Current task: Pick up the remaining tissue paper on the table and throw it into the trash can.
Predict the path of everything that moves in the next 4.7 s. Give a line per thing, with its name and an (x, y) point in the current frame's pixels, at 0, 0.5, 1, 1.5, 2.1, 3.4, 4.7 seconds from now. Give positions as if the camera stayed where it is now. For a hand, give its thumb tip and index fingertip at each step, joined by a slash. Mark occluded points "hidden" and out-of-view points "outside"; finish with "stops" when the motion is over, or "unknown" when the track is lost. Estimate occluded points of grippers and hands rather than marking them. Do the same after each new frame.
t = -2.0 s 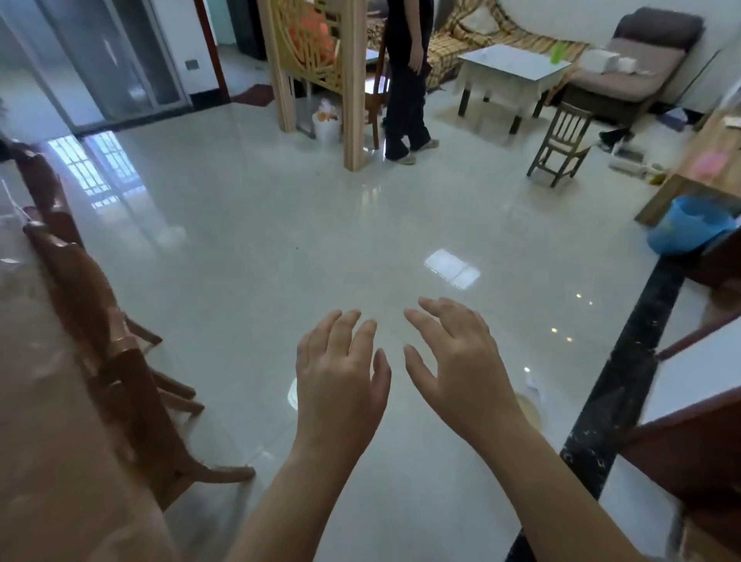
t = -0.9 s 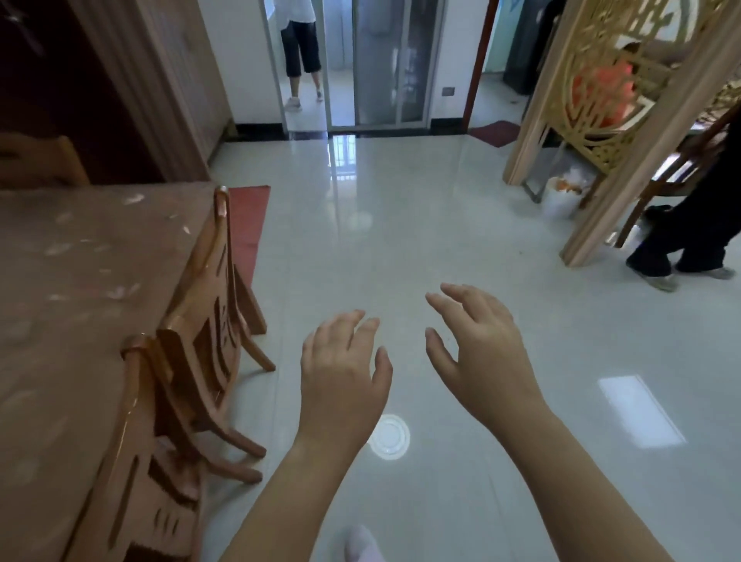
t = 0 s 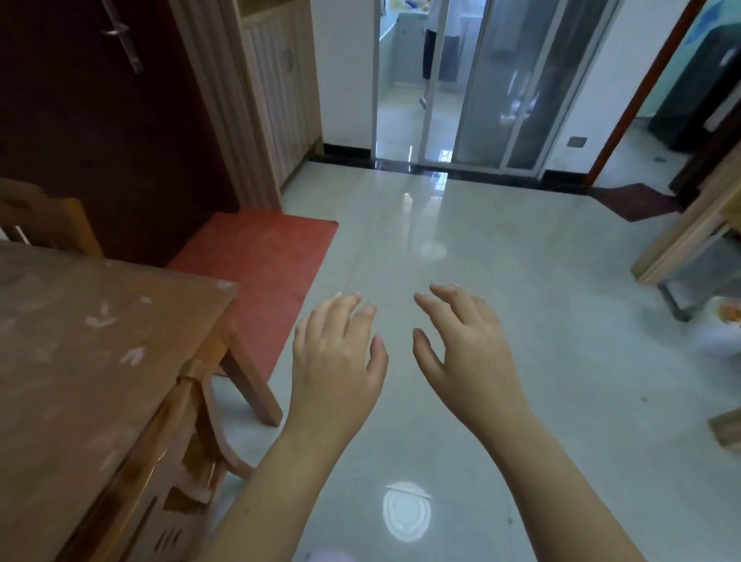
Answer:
left hand: (374, 333)/(368, 309) (316, 179)/(311, 172) (271, 127)/(265, 124) (202, 95)/(192, 99) (60, 107)/(45, 110) outside outside
right hand: (422, 328)/(422, 298) (341, 170)/(342, 162) (292, 124)/(288, 114) (222, 94)/(213, 87) (80, 101)/(66, 95) outside outside

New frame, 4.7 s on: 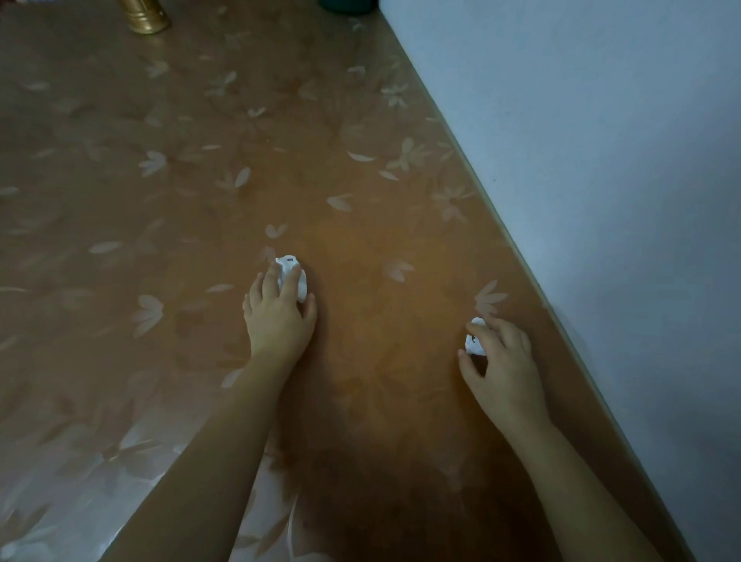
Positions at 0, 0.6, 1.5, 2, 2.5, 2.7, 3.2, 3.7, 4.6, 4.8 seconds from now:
larger crumpled white tissue: (291, 277) (335, 358) outside hidden hidden hidden hidden hidden hidden hidden
smaller crumpled white tissue: (476, 338) (464, 369) (503, 559) hidden hidden hidden hidden hidden hidden outside
left hand: (308, 298)/(295, 268) (340, 372)/(340, 355) outside unknown
right hand: (462, 352)/(469, 326) (456, 384)/(455, 362) outside/(474, 533) unknown

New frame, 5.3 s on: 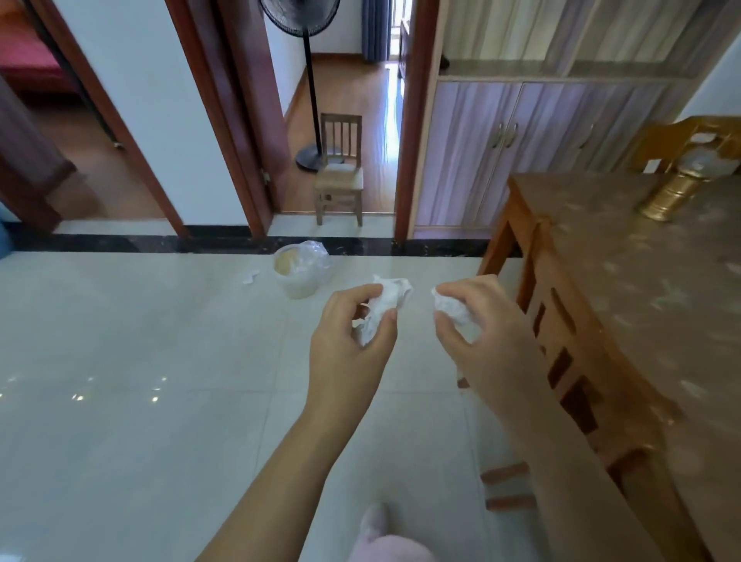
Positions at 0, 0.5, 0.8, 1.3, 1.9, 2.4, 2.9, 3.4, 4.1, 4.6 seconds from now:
larger crumpled white tissue: (381, 306) (370, 152) (375, 95) (452, 66) (521, 39) (580, 33) (679, 36) (740, 52) outside outside
smaller crumpled white tissue: (452, 307) (417, 156) (408, 99) (477, 76) (542, 48) (598, 43) (697, 44) outside outside outside
left hand: (392, 311)/(388, 289) (375, 156)/(374, 140) (376, 99)/(376, 87) (451, 71)/(455, 59) (522, 41)/(527, 34) (579, 33)/(586, 30) (678, 35)/(687, 34) (736, 54)/outside outside outside
right hand: (436, 311)/(439, 289) (406, 155)/(413, 147) (397, 95)/(404, 92) (472, 76)/(475, 69) (538, 49)/(543, 43) (594, 45)/(601, 37) (692, 45)/(702, 38) outside outside outside

